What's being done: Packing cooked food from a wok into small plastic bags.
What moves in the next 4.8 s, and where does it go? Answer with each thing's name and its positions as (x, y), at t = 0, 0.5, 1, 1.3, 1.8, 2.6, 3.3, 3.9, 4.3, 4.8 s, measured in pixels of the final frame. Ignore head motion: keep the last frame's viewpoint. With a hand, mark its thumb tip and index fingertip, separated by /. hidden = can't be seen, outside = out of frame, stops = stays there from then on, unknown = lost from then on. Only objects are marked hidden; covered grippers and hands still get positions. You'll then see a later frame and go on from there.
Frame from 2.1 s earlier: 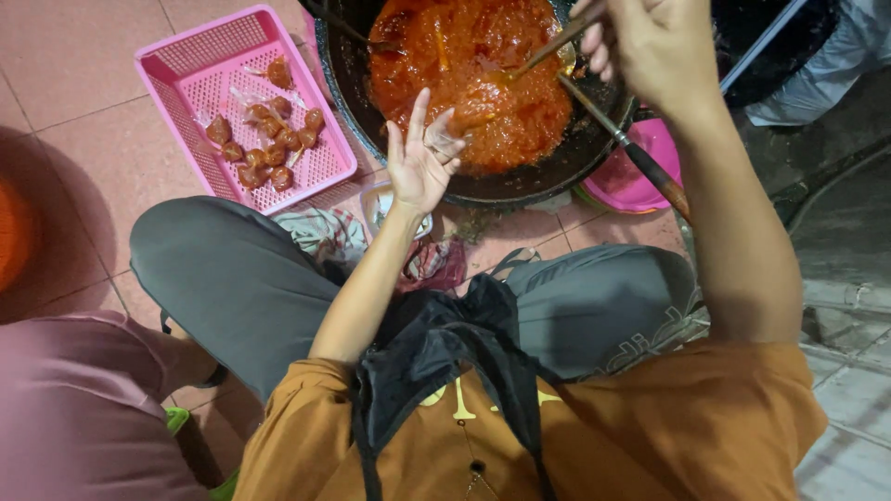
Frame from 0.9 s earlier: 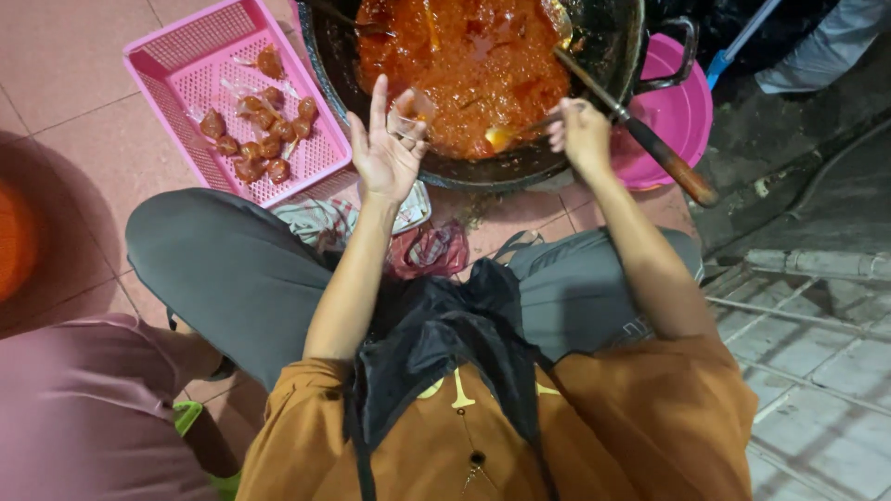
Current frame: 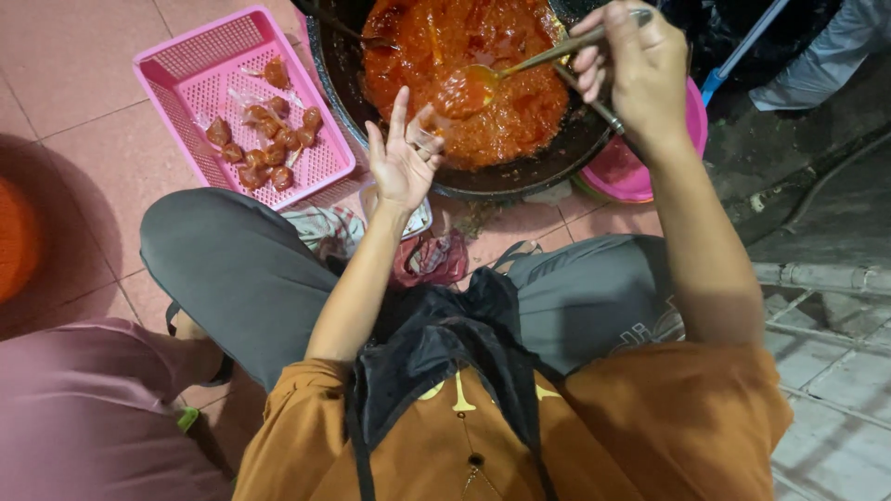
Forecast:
metal spoon: (536, 60) (541, 65) (502, 155) (470, 175) (492, 168) (483, 163) (474, 158) stops
small clear plastic bag: (426, 129) (425, 128) (404, 100) (403, 102) (403, 105) (445, 150) (434, 139) (434, 125) (452, 240) (464, 222)
left hand: (364, 122)/(401, 90) (362, 122)/(399, 89) (341, 106)/(376, 70) (340, 106)/(376, 70) (339, 112)/(375, 75) (431, 156)/(428, 138) (461, 169)/(458, 131) (453, 165)/(457, 170) (449, 247)/(450, 249) (445, 211)/(451, 202)
right hand: (622, 5)/(587, 31) (619, 12)/(584, 39) (505, 189)/(508, 168) (480, 223)/(478, 202) (509, 204)/(495, 182) (460, 149)/(462, 141) (447, 132)/(451, 117) (419, 181)/(379, 152) (465, 248)/(465, 236) (442, 213)/(436, 226)

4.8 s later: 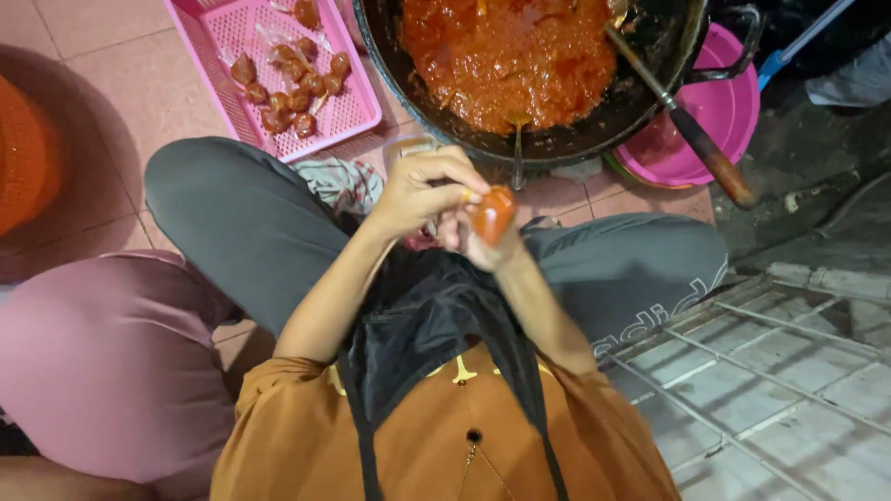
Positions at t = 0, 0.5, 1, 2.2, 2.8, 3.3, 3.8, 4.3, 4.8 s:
small clear plastic bag: (489, 214) (462, 210) (454, 165) (426, 199) (374, 125) (286, 87) stops
small clear plastic bag: hidden hidden hidden hidden hidden hidden (442, 162) (434, 181) (427, 188)
left hand: (470, 199)/(478, 190) (451, 196)/(451, 183) (441, 173)/(447, 152) (423, 177)/(429, 177) (353, 111)/(364, 116) (350, 112)/(342, 91) (459, 254)/(478, 240) (456, 234)/(464, 212) (394, 184)/(410, 178)
right hand: (467, 200)/(458, 212) (474, 193)/(472, 184) (448, 185)/(453, 178) (433, 187)/(437, 177) (371, 91)/(372, 77) (426, 172)/(424, 170) (448, 169)/(445, 174) (433, 184)/(427, 192) (446, 171)/(441, 177)

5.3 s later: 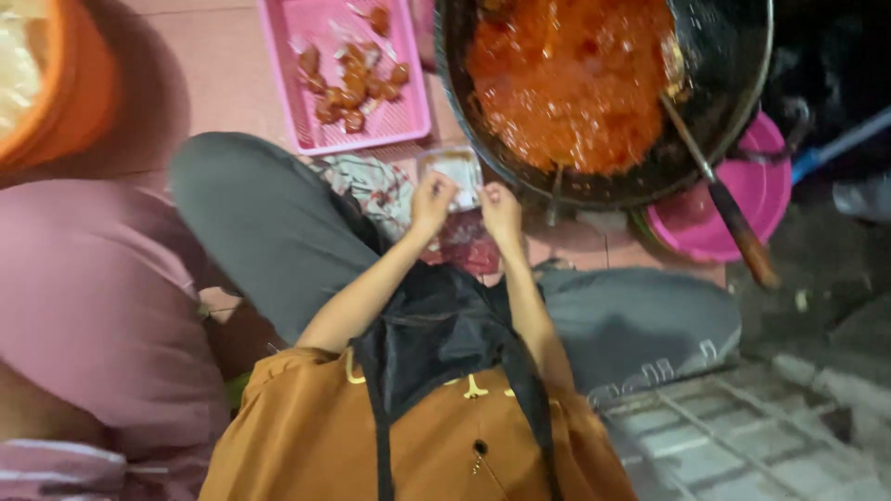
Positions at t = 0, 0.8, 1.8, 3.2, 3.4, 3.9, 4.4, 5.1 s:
metal spoon: (557, 186) (557, 186) (557, 186) (557, 186) (557, 186) (532, 174) (619, 129) (573, 125)
small clear plastic bag: (466, 192) (460, 194) (480, 198) (459, 187) (468, 200) (441, 121) (454, 120) (455, 102)
left hand: (453, 184)/(451, 189) (448, 192)/(446, 176) (473, 184)/(484, 160) (458, 176)/(462, 140) (469, 190)/(482, 157) (413, 103)/(420, 68) (428, 108)/(435, 76) (410, 88)/(430, 59)
right hand: (473, 188)/(470, 191) (467, 209)/(476, 197) (487, 183)/(485, 172) (440, 199)/(462, 175) (443, 212)/(455, 202) (522, 240)/(522, 178) (680, 125)/(661, 125) (634, 126)/(611, 126)

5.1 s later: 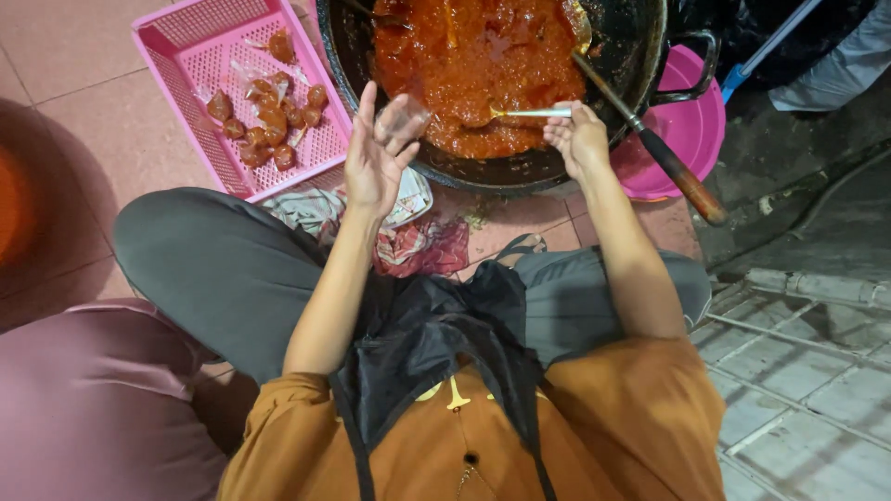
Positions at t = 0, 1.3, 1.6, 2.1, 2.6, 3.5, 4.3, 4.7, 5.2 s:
metal spoon: (522, 114) (606, 46) (589, 48) (524, 99) (542, 97) (540, 115) (567, 95) (566, 124) (542, 121)
small clear plastic bag: (402, 121) (473, 115) (474, 110) (466, 107) (455, 110) (465, 100) (434, 73) (420, 100) (412, 103)
left hand: (355, 119)/(368, 86) (401, 97)/(445, 65) (402, 99)/(448, 66) (392, 101)/(437, 67) (390, 100)/(435, 66) (410, 118)/(421, 66) (356, 99)/(380, 44) (336, 114)/(381, 65) (324, 110)/(380, 64)
right hand: (579, 101)/(558, 106) outside/(693, 10) outside/(646, 37) (563, 79)/(555, 75) (583, 113)/(577, 101) (646, 91)/(617, 103) (614, 88)/(602, 86) (613, 89)/(596, 96) (598, 94)/(578, 104)

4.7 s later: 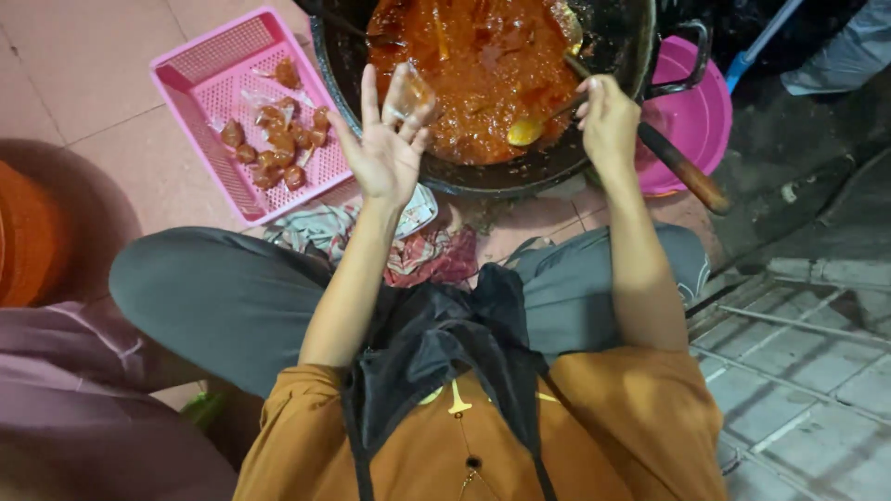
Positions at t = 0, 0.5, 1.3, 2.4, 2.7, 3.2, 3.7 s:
metal spoon: (554, 114) (533, 115) (558, 49) (464, 99) (537, 81) hidden hidden
small clear plastic bag: (409, 97) (402, 101) (441, 107) (423, 111) (419, 114) (422, 117) (396, 151)
left hand: (328, 114)/(370, 66) (317, 111)/(369, 65) (360, 104)/(409, 64) (346, 108)/(398, 69) (339, 111)/(392, 71) (340, 130)/(387, 84) (325, 158)/(365, 126)
right hand: (598, 78)/(583, 87) (586, 87)/(567, 98) outside/(626, 11) (493, 126)/(493, 110) (584, 80)/(569, 75) (467, 188)/(463, 177) (420, 149)/(404, 145)

